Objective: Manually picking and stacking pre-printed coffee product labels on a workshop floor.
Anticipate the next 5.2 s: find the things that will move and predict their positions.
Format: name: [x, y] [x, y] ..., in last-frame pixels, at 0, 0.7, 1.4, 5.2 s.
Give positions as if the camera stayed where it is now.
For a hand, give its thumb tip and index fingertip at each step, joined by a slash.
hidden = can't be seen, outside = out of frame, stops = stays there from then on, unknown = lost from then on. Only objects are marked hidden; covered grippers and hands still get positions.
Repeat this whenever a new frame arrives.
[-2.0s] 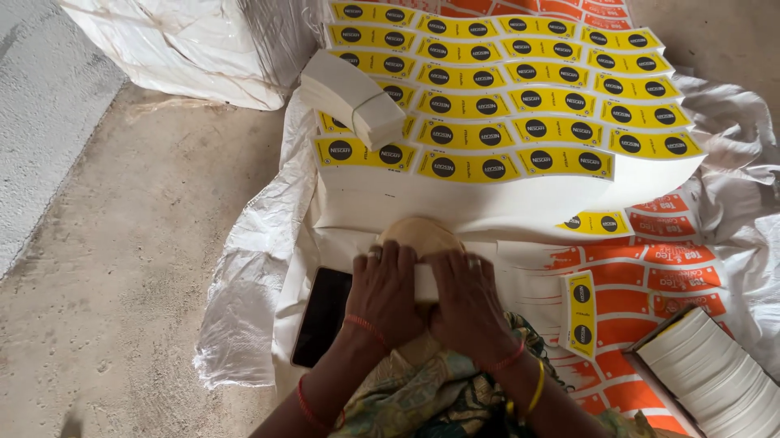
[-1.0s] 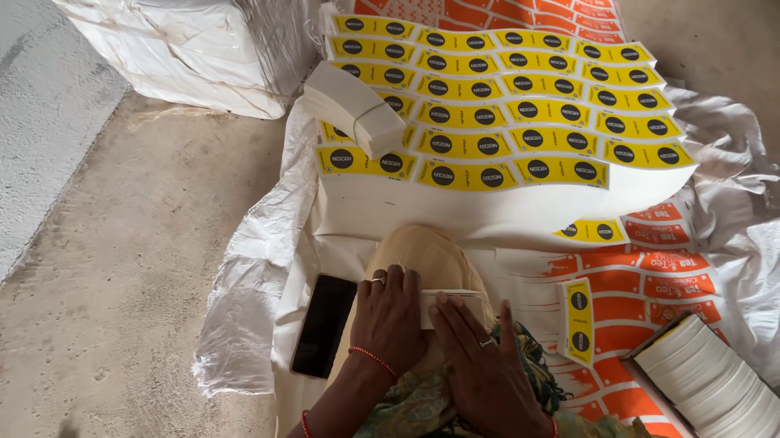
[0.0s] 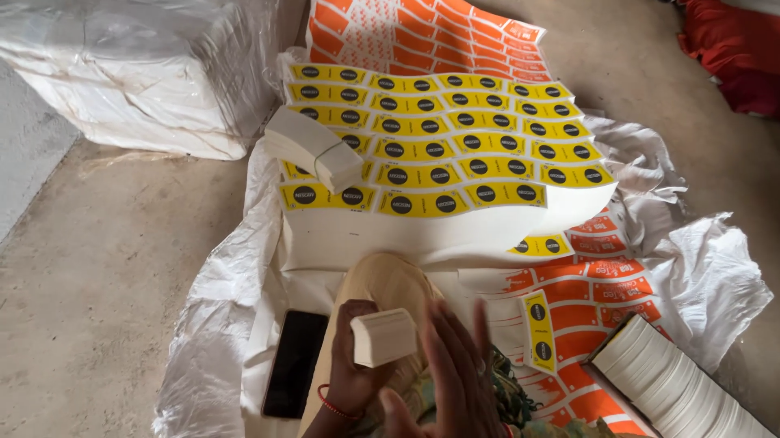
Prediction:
stack of white-backed curved labels: [384, 337] [384, 348] [401, 346] outside
left hand: [400, 354]/[376, 311] [396, 354]/[380, 315] [401, 354]/[398, 315] unknown
right hand: [378, 386]/[406, 306] [406, 386]/[389, 310] [402, 358]/[411, 319] outside

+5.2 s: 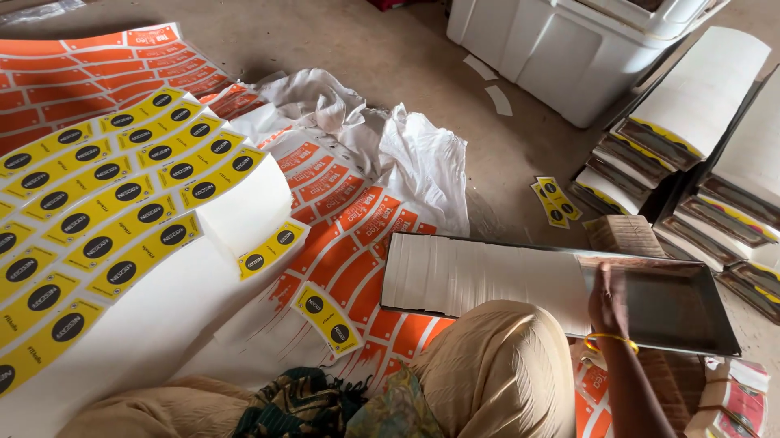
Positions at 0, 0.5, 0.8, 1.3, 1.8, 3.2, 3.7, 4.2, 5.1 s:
right hand: [614, 261]/[647, 261] [590, 260]/[600, 273] [585, 252]/[604, 262] [494, 231]/[501, 218] [337, 322]/[355, 295] outside outside outside outside

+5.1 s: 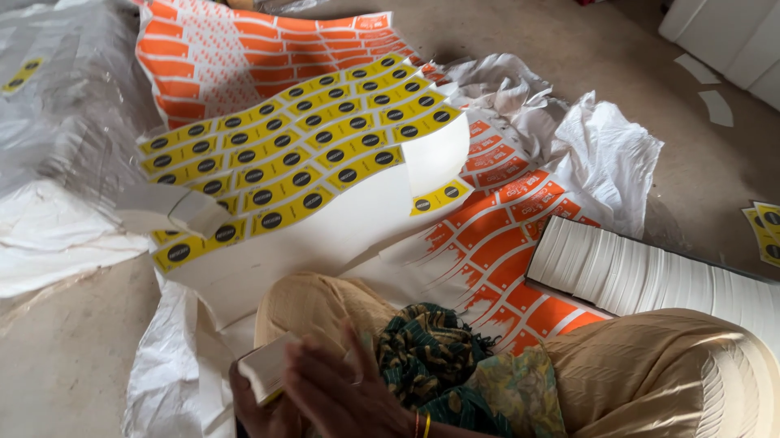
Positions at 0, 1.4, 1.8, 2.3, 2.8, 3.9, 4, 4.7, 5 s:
stack of white-backed curved labels: [268, 369] [287, 362] [280, 368] [321, 354] [322, 357] [283, 376] [296, 359] [278, 366] [282, 355]
left hand: [302, 364]/[275, 350] [305, 366]/[276, 347] [308, 368]/[276, 349] [320, 374]/[307, 339] [327, 369]/[303, 333] [304, 371]/[274, 354] [298, 372]/[274, 354] [296, 371]/[272, 350] [291, 370]/[268, 348]
right hand: [307, 408]/[290, 375] outside/[300, 369] outside/[281, 370] [337, 374]/[318, 333] [331, 362]/[316, 329] [291, 404]/[284, 329] [294, 405]/[291, 331] [314, 406]/[309, 346] [299, 392]/[264, 330]

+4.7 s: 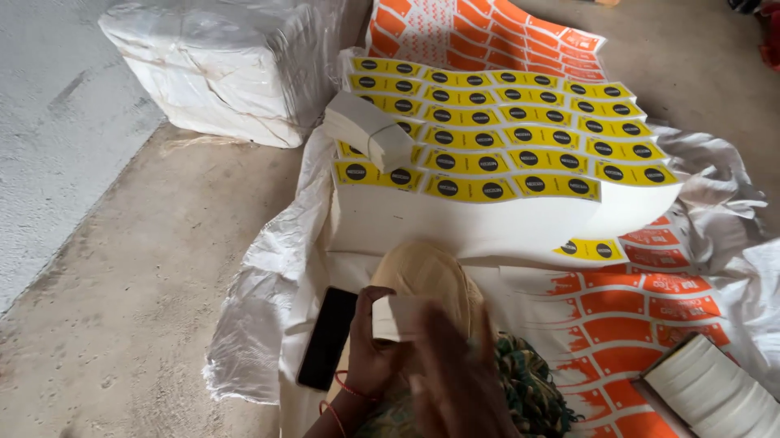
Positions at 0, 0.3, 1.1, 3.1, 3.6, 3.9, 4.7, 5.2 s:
stack of white-backed curved labels: [400, 318] [412, 311] [437, 347] outside outside outside hidden hidden
left hand: [414, 332]/[401, 300] [414, 329]/[403, 297] [432, 353]/[425, 309] unknown
right hand: [448, 381]/[480, 326] [439, 358]/[452, 289] [438, 356]/[441, 310] outside outside outside unknown

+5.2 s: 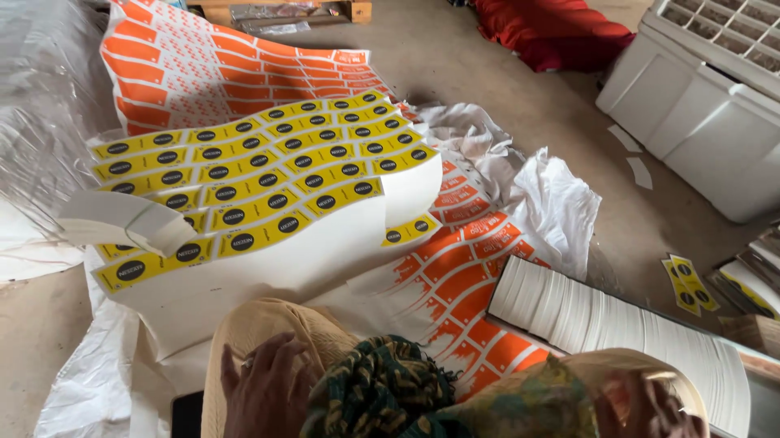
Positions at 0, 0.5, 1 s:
left hand: [303, 370]/[299, 341] [379, 210]/[375, 185] [412, 195]/[397, 148]
right hand: [686, 428]/[693, 402] [450, 253]/[456, 240] [425, 228]/[441, 214]

